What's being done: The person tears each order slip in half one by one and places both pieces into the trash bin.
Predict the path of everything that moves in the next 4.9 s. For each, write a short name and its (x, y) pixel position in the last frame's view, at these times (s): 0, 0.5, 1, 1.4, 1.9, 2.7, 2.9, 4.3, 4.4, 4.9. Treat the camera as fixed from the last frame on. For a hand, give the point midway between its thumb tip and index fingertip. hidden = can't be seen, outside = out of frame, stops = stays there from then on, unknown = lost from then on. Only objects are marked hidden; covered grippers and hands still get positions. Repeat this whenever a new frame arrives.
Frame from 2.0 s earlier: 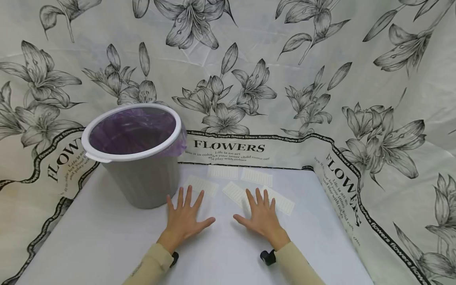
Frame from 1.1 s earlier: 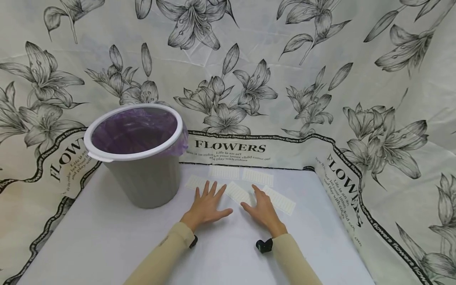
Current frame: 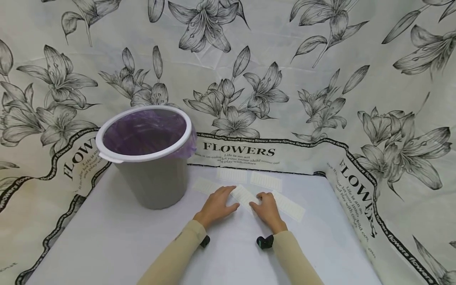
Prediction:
white paper order slip: (246, 199) (244, 202) (243, 205) (244, 208) (243, 213) (233, 218) (232, 220) (227, 225) stops
left hand: (244, 194) (245, 196) (245, 197) (246, 198) (245, 203) (238, 205) (237, 209) (234, 213) stops
right hand: (261, 199) (259, 204) (256, 208) (255, 206) (253, 206) (244, 208) (242, 210) (236, 213) stops

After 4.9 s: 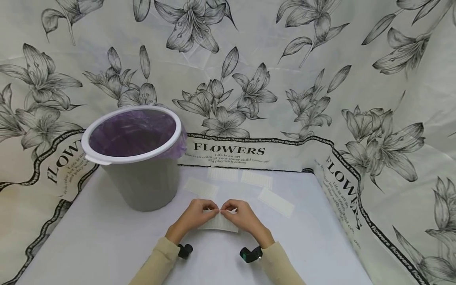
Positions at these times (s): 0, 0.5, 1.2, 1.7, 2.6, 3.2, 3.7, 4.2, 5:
white paper order slip: (219, 222) (217, 221) (215, 222) (214, 221) (211, 221) (211, 222) (212, 220) (213, 217) (200, 214)
left hand: (226, 210) (224, 210) (223, 208) (222, 206) (213, 209) (212, 209) (210, 209) (208, 208) (204, 207)

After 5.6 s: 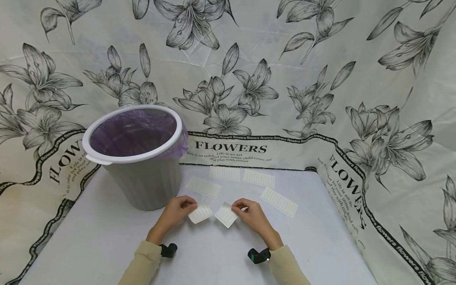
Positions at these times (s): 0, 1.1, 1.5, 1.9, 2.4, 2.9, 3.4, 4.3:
white paper order slip: (200, 214) (195, 213) (194, 212) (191, 209) (189, 204) (187, 197) (181, 191) (157, 172)
torn half of order slip: (227, 215) (230, 216) (230, 214) (229, 209) (224, 199) (219, 191) (212, 180) (196, 158)
left hand: (204, 205) (201, 204) (202, 202) (200, 197) (199, 193) (196, 187) (192, 182) (164, 164)
right hand: (239, 207) (241, 206) (240, 204) (239, 199) (233, 190) (228, 181) (220, 171) (206, 150)

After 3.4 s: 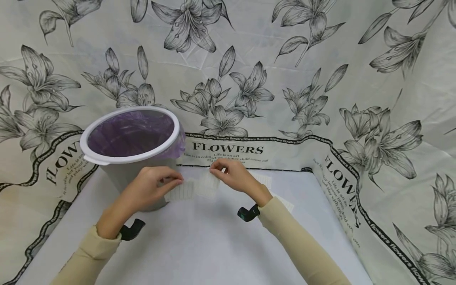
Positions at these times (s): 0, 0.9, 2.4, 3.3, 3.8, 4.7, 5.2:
white paper order slip: (179, 191) (155, 171) (133, 142) (125, 127) (127, 126) hidden hidden
torn half of order slip: (209, 180) (193, 158) (162, 130) (155, 136) hidden hidden hidden
left hand: (189, 182) (162, 164) (136, 131) (126, 116) (129, 114) (137, 117) (179, 131)
right hand: (217, 171) (203, 150) (173, 120) (167, 124) (174, 122) (186, 126) (204, 142)

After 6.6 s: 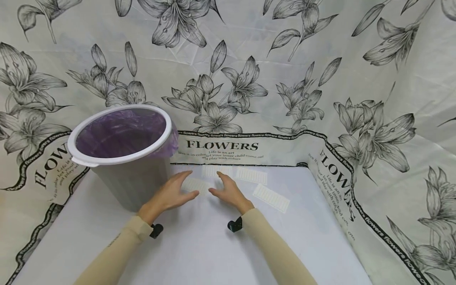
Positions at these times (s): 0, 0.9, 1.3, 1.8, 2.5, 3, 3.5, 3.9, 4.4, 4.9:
white paper order slip: (197, 186) (197, 186) (199, 188) (199, 193) (204, 205) (208, 215) (209, 219) (210, 222) (212, 225) (211, 226)
left hand: (203, 180) (198, 190) (197, 191) (197, 192) (204, 195) (210, 202) (212, 208) (214, 212) (215, 216) (215, 216)
right hand: (221, 179) (217, 184) (217, 186) (218, 193) (221, 204) (224, 211) (226, 216) (228, 218) (224, 217) (219, 215)

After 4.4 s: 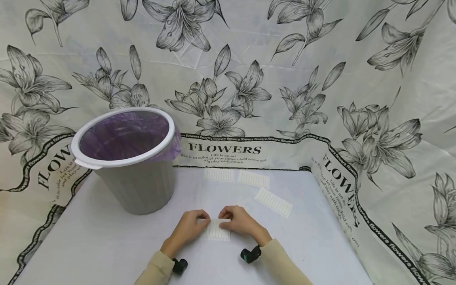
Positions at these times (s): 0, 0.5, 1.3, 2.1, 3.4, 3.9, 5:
white paper order slip: (214, 230) (214, 230) (211, 231) (210, 230) (208, 232) (207, 229) (205, 230)
left hand: (217, 219) (217, 219) (216, 220) (216, 216) (215, 218) (212, 217) (208, 217)

